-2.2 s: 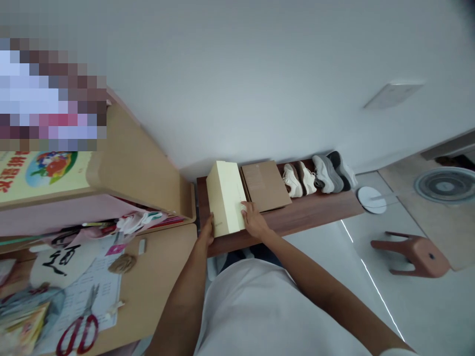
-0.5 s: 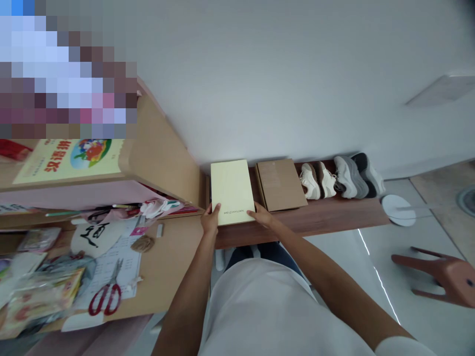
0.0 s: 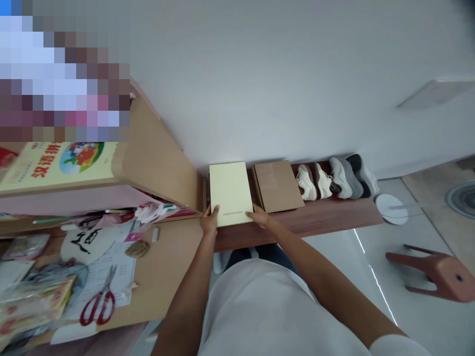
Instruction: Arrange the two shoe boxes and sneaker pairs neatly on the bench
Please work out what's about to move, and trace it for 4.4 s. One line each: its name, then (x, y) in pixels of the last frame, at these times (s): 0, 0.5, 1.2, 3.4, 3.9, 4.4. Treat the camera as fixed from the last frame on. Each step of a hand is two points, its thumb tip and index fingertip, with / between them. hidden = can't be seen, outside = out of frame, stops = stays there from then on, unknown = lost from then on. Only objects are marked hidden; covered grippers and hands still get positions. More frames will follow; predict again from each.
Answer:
left hand: (218, 205)/(213, 205) (217, 205)/(208, 202) (262, 196)/(250, 190) (280, 193)/(269, 186) (267, 192)/(267, 193) (270, 197)/(268, 201)
right hand: (241, 212)/(242, 203) (243, 213)/(247, 201) (287, 191)/(287, 184) unknown

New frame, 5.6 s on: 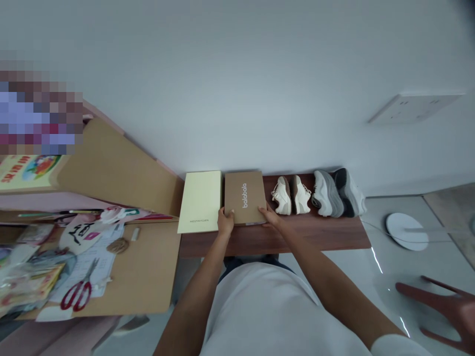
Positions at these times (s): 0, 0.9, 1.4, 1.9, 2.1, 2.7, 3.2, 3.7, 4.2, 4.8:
small cream sneaker: (282, 196) (282, 196) (285, 194) (280, 194) (282, 194) (280, 189) (276, 189) (273, 190) stops
small cream sneaker: (301, 195) (301, 195) (303, 193) (300, 193) (301, 193) (300, 190) (293, 188) (289, 190) stops
left hand: (232, 211)/(226, 207) (231, 208)/(224, 203) (283, 211)/(280, 200) (281, 214)/(277, 206) (283, 214)/(280, 208) (286, 211)/(287, 203) (282, 207)/(283, 206) (279, 207)/(280, 206) (319, 215)/(318, 204) (323, 212)/(317, 207)
right hand: (258, 207)/(261, 200) (257, 204)/(263, 199) (302, 209)/(301, 203) (303, 215)/(302, 209) (302, 214)/(302, 211) (302, 210)/(300, 207) (295, 208)/(292, 207) (293, 208)/(290, 207) (339, 200)/(337, 198) (356, 213)/(358, 210)

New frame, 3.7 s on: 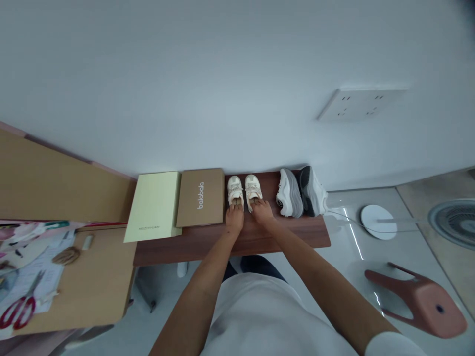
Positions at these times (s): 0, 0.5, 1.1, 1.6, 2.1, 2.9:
white and grey sneaker: (313, 191) (313, 189) (310, 190) (308, 190) (305, 188) (302, 189)
left hand: (239, 211)/(242, 208) (279, 218)/(280, 205) (286, 214)/(282, 208) (290, 216)/(290, 212) (290, 217)/(290, 212) (293, 213)/(292, 208)
right hand: (254, 211)/(252, 209) (299, 202)/(299, 199) (317, 214)/(320, 210) (313, 214)/(314, 209) (308, 213)/(308, 208) (307, 212)/(305, 206)

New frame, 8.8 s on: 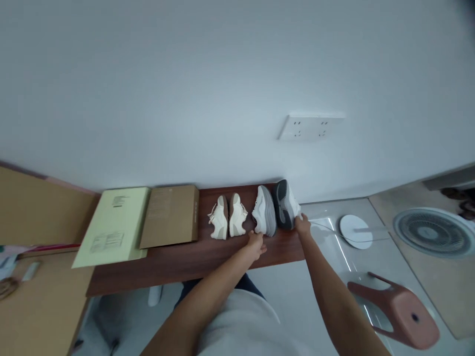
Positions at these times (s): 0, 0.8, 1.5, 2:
pale yellow shoe box: (114, 225) (90, 235) (96, 233) (91, 233)
brown cardboard shoe box: (171, 215) (163, 218) (169, 219) (155, 222)
left hand: (262, 234)/(256, 230) (96, 273)/(101, 267) (67, 272)/(78, 264) (67, 260)/(73, 250)

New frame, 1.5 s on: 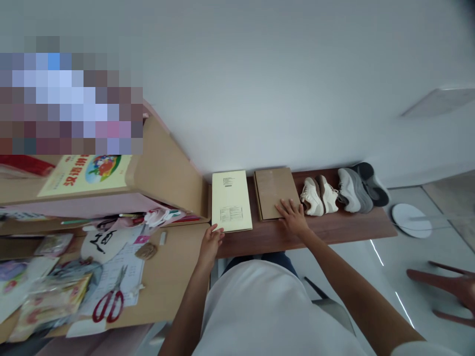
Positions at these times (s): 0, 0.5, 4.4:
left hand: (220, 229)/(217, 225) (217, 220)/(213, 214) (219, 207)/(230, 209)
right hand: (282, 219)/(275, 208) (248, 223)/(250, 205) (241, 209)/(245, 200)

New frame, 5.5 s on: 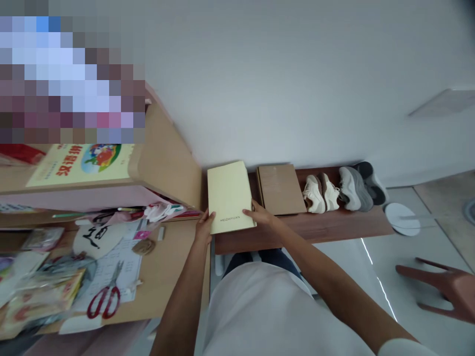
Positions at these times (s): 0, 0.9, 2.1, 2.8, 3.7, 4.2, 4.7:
left hand: (216, 212)/(210, 207) (221, 209)/(215, 205) (268, 192)/(259, 192) (270, 188)/(266, 187) (280, 193)/(273, 188) (274, 194)/(272, 193) (271, 200)/(270, 204)
right hand: (240, 210)/(245, 199) (245, 209)/(245, 203) (293, 194)/(297, 184) (297, 192)/(300, 185) (292, 195)/(285, 188) unknown

